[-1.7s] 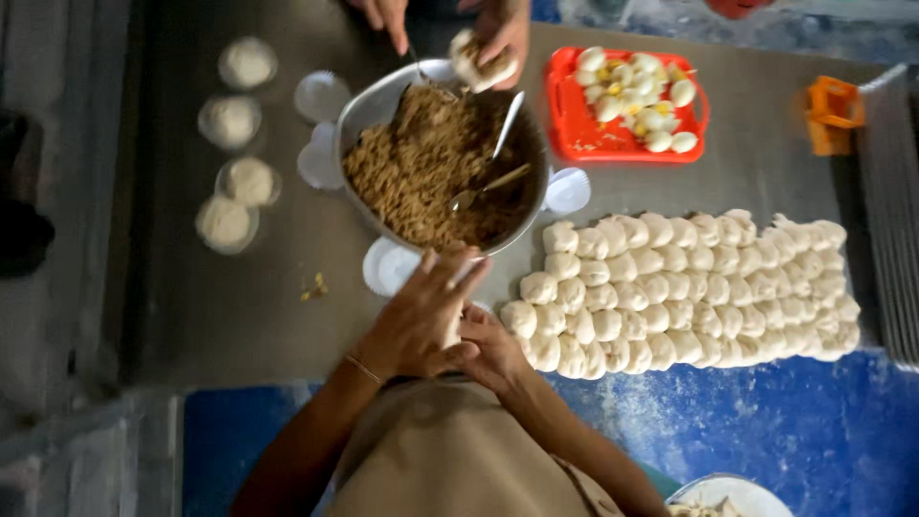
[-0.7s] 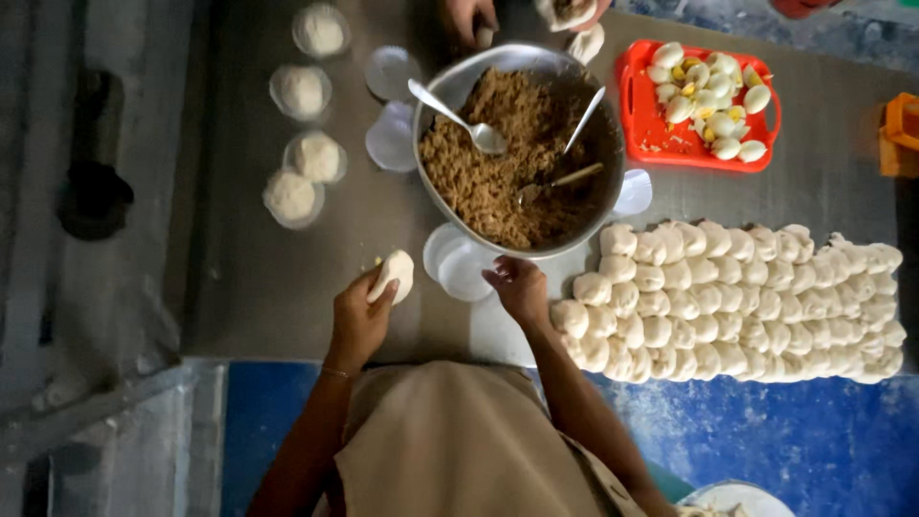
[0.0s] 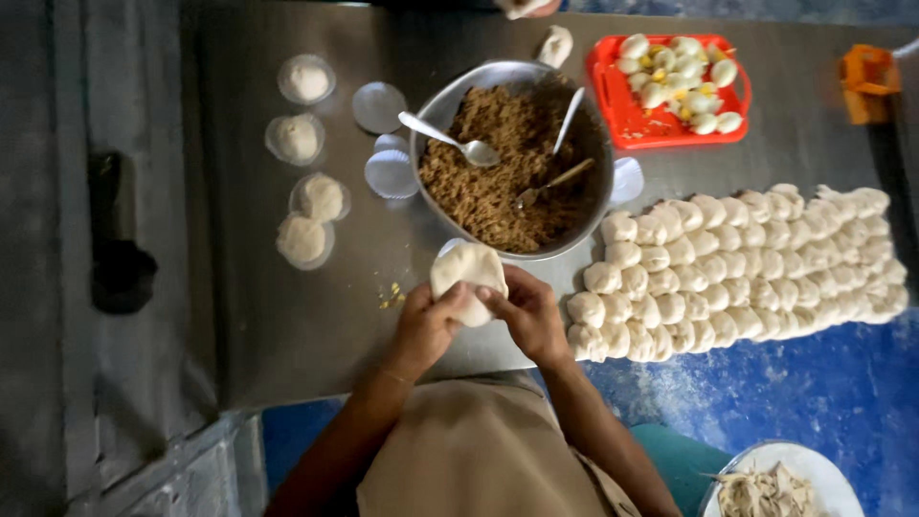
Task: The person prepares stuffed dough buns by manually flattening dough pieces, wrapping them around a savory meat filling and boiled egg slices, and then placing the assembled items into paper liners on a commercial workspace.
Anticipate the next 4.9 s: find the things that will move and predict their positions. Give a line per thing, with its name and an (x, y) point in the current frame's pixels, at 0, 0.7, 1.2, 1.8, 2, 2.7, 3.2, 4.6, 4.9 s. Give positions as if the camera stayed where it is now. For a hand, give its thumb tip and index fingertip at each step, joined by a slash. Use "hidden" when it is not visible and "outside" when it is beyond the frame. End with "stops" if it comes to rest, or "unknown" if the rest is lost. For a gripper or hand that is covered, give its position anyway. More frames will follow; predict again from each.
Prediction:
flattened dough piece: (468, 281) (536, 250) (639, 235) (576, 238) (572, 269) (532, 227) (517, 274) (430, 218) (440, 217)
metal spoon: (452, 141) (452, 141) (452, 141) (452, 141) (452, 141) (452, 141) (452, 141) (527, 172) (527, 195)
left hand: (459, 285)/(471, 274) (536, 249)/(538, 232) (577, 268)/(575, 236) (545, 253)/(557, 235) (571, 288)/(565, 257) (517, 243)/(515, 219) (519, 281)/(514, 259) (436, 232)/(433, 200) (434, 221)/(438, 205)
right hand: (479, 289)/(477, 268) (557, 244)/(541, 227) (579, 304)/(561, 201) (664, 241)/(664, 182) (582, 251)/(565, 231) (555, 239)/(552, 205) (535, 202)/(526, 197) (549, 190)/(540, 174) (537, 199)/(530, 192)

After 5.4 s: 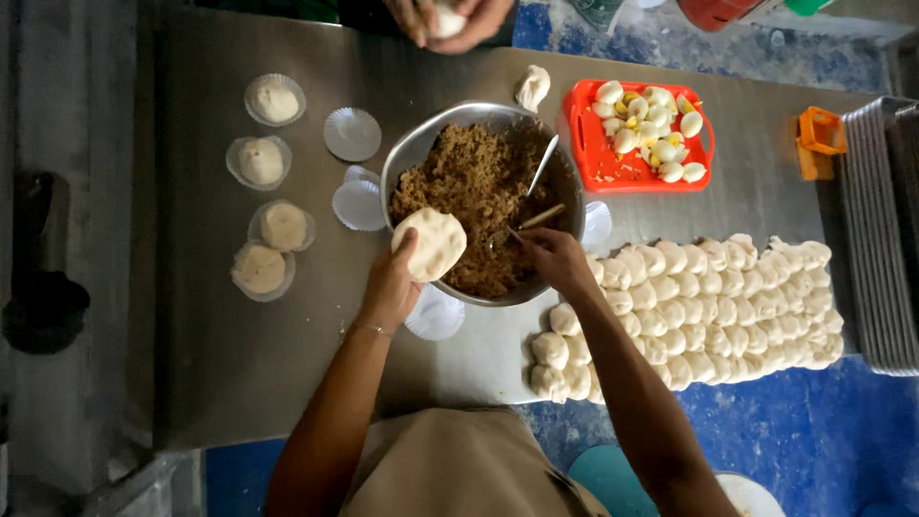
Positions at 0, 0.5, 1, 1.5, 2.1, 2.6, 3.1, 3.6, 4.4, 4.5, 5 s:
flattened dough piece: (429, 244) (435, 249) (437, 252) (413, 265) (449, 254) (460, 248) (418, 263) (435, 261) (451, 255) (448, 258) (451, 267)
metal spoon: (513, 234) (519, 232) (517, 226) (507, 244) (516, 231) (489, 249) (512, 240) (517, 235) (475, 259) (487, 250) (538, 252)
portion of meat filling: hidden hidden hidden hidden (492, 220) (464, 242) (423, 262) (436, 256) (451, 253) (448, 255) (452, 265)
left hand: (412, 233)/(425, 222) (413, 229)/(431, 223) (414, 233)/(436, 224) (379, 257)/(401, 244) (418, 233)/(446, 226) (416, 223)/(459, 220) (410, 249)/(416, 239) (408, 246)/(428, 235) (414, 232)/(446, 225) (412, 233)/(445, 227) (431, 227)/(458, 227)
right hand: (527, 244)/(525, 235) (537, 246)/(535, 236) (540, 243)/(535, 231) (519, 257)/(513, 244) (543, 250)/(537, 239) (526, 285)/(508, 260) (515, 254)/(508, 242) (538, 252)/(532, 237) (515, 291)/(493, 269) (523, 286)/(509, 265) (574, 274)/(552, 255)

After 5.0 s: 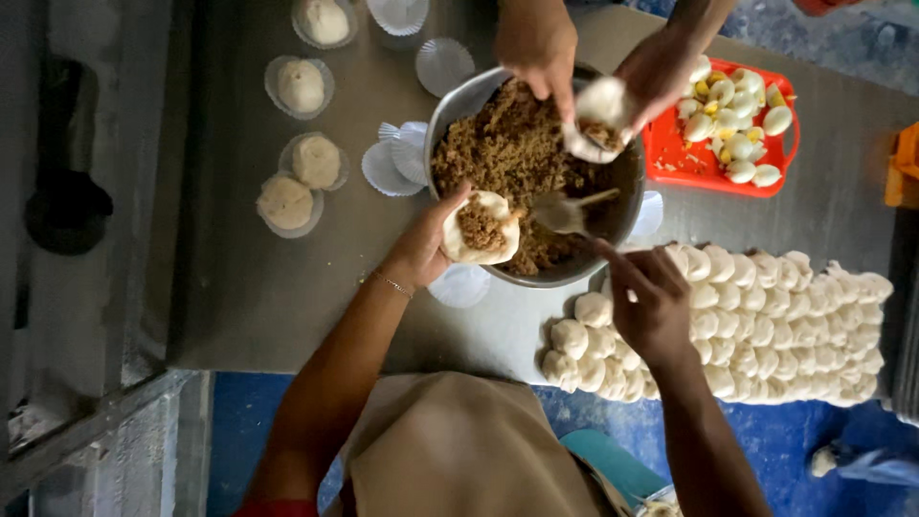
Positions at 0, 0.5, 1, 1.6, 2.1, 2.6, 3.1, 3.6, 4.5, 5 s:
flattened dough piece: (480, 228) (469, 209) (344, 272) (333, 287) (463, 275) (510, 300) (525, 317) (420, 310) (269, 271) (321, 281)
metal spoon: (579, 230) (585, 236) (534, 225) (552, 227) stops
boiled egg slice: hidden hidden hidden hidden hidden (782, 156) (756, 148) (575, 206) (352, 213) (419, 228)
portion of meat filling: (481, 227) (469, 207) (342, 270) (330, 285) (461, 276) (510, 302) (525, 319) (419, 312) (270, 273) (318, 282)
left hand: (466, 182)/(494, 186) (446, 179)/(469, 175) (314, 260)/(336, 246) (291, 266)/(325, 256) (445, 244)/(467, 250) (501, 310)/(499, 278) (516, 335)/(511, 303) (421, 323)/(407, 299) (262, 293)/(250, 255) (309, 291)/(312, 264)
right hand: (612, 260)/(594, 237) (606, 278)/(599, 251) (518, 266)/(518, 260) (492, 299)/(492, 286) (572, 353)/(575, 340) (770, 184)/(787, 162) (744, 155)/(753, 140) (583, 222)/(572, 188) (352, 233)/(333, 204) (424, 249)/(418, 221)

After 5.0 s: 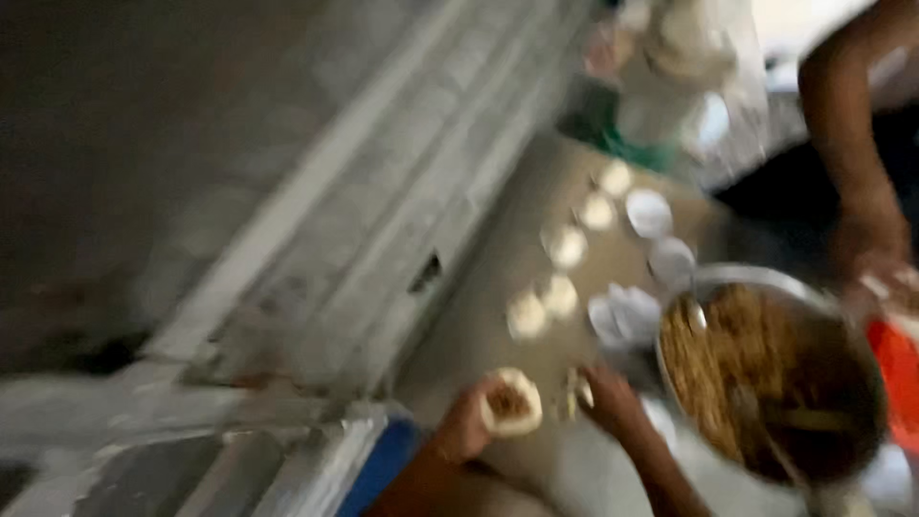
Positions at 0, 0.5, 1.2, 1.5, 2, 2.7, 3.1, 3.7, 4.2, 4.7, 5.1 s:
flattened dough piece: (510, 402) (497, 400) (519, 414) (517, 409) (503, 409) (500, 408) (505, 406) (600, 428) (680, 460) (693, 484) (689, 476)
boiled egg slice: (580, 388) (556, 368) (539, 406) (523, 403) (509, 401) (505, 400) (510, 399) (611, 420) (692, 446) (720, 482) (700, 472)
portion of meat filling: (507, 402) (494, 399) (520, 420) (516, 416) (502, 414) (500, 414) (506, 412) (592, 422) (679, 467) (709, 499) (691, 484)
left hand: (499, 407)/(505, 386) (483, 399)/(494, 383) (514, 393)/(533, 394) (520, 404)/(526, 389) (504, 406)/(509, 391) (501, 403)/(506, 387) (506, 400)/(512, 388) (611, 433)/(615, 411) (689, 459)/(690, 435) (724, 494)/(729, 473) (709, 491)/(711, 462)
right hand: (580, 408)/(580, 382) (566, 383)/(568, 376) (538, 422)/(542, 408) (570, 412)/(577, 401) (556, 384)/(549, 369) (554, 387)/(555, 379) (562, 395)/(562, 376) (623, 460)/(636, 424) outside/(714, 476) (724, 509)/(730, 474) (723, 507)/(740, 472)

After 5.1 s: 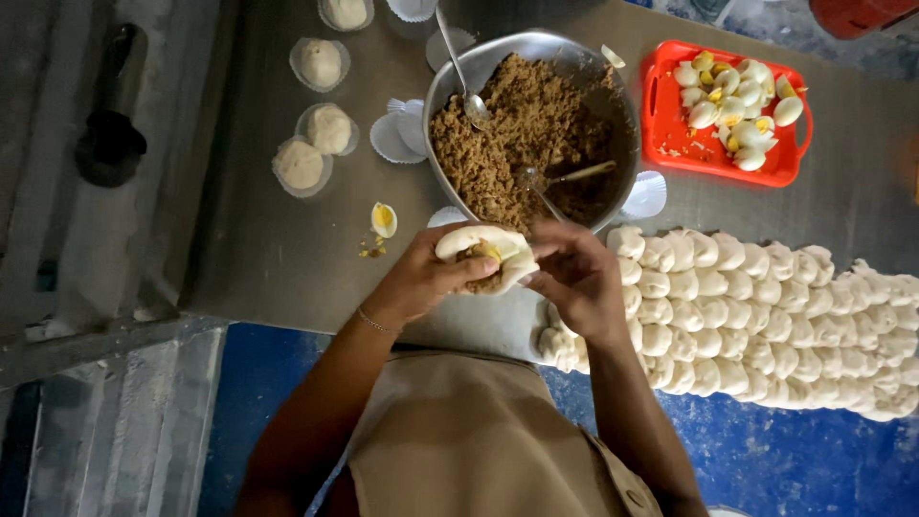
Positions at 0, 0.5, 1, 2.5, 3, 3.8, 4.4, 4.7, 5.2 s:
flattened dough piece: (485, 258) (484, 256) (475, 245) (469, 231) (474, 236) (475, 219) (486, 212) (494, 210) (501, 196)
boiled egg slice: (492, 251) (486, 247) (477, 240) (474, 231) (476, 230) hidden hidden hidden hidden
portion of meat filling: (484, 266) (478, 263) (470, 242) (467, 234) (469, 228) (472, 211) hidden hidden hidden
left hand: (496, 266)/(509, 238) (486, 255)/(503, 244) (484, 255)/(478, 211) (472, 239)/(489, 204) (468, 241)/(486, 198) (484, 216)/(482, 176) (492, 209)/(502, 181) (471, 180)/(508, 180) (469, 145)/(505, 167)
right hand: (525, 278)/(534, 239) (520, 265)/(521, 232) (509, 269)/(510, 249) (495, 250)/(504, 236) (497, 250)/(509, 223) (500, 238)/(509, 223) (500, 233)/(520, 199) (516, 224)/(529, 207) (518, 217)/(545, 182)

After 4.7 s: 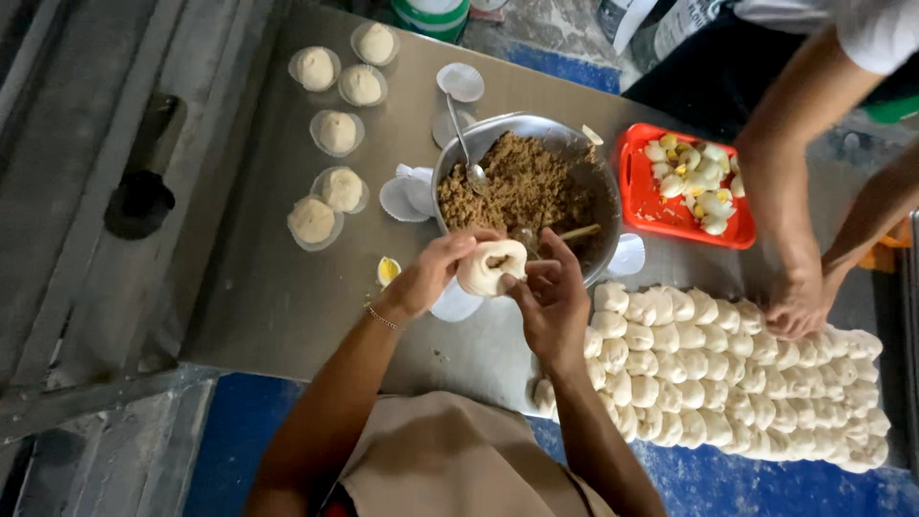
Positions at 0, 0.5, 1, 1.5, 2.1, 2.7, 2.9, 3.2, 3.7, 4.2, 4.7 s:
flattened dough piece: (491, 267) (496, 256) (501, 262) (504, 263) (494, 280) (499, 277) (494, 285) (494, 278) (486, 284) (480, 283) (470, 302)
left hand: (472, 241)/(502, 242) (467, 213)/(498, 232) (472, 227)/(509, 239) (477, 228)/(512, 243) (482, 218)/(523, 270) (471, 216)/(519, 258) (485, 219)/(511, 271) (477, 219)/(519, 262) (472, 223)/(512, 271) (469, 231)/(504, 263) (488, 245)/(491, 300)
right hand: (510, 279)/(521, 265) (511, 274)/(534, 245) (516, 281)/(528, 266) (517, 284)/(527, 271) (511, 293)/(517, 274) (515, 299)/(521, 281) (510, 300)/(521, 284) (511, 301)/(519, 269) (502, 299)/(509, 274) (497, 302)/(500, 279) (480, 320)/(490, 302)

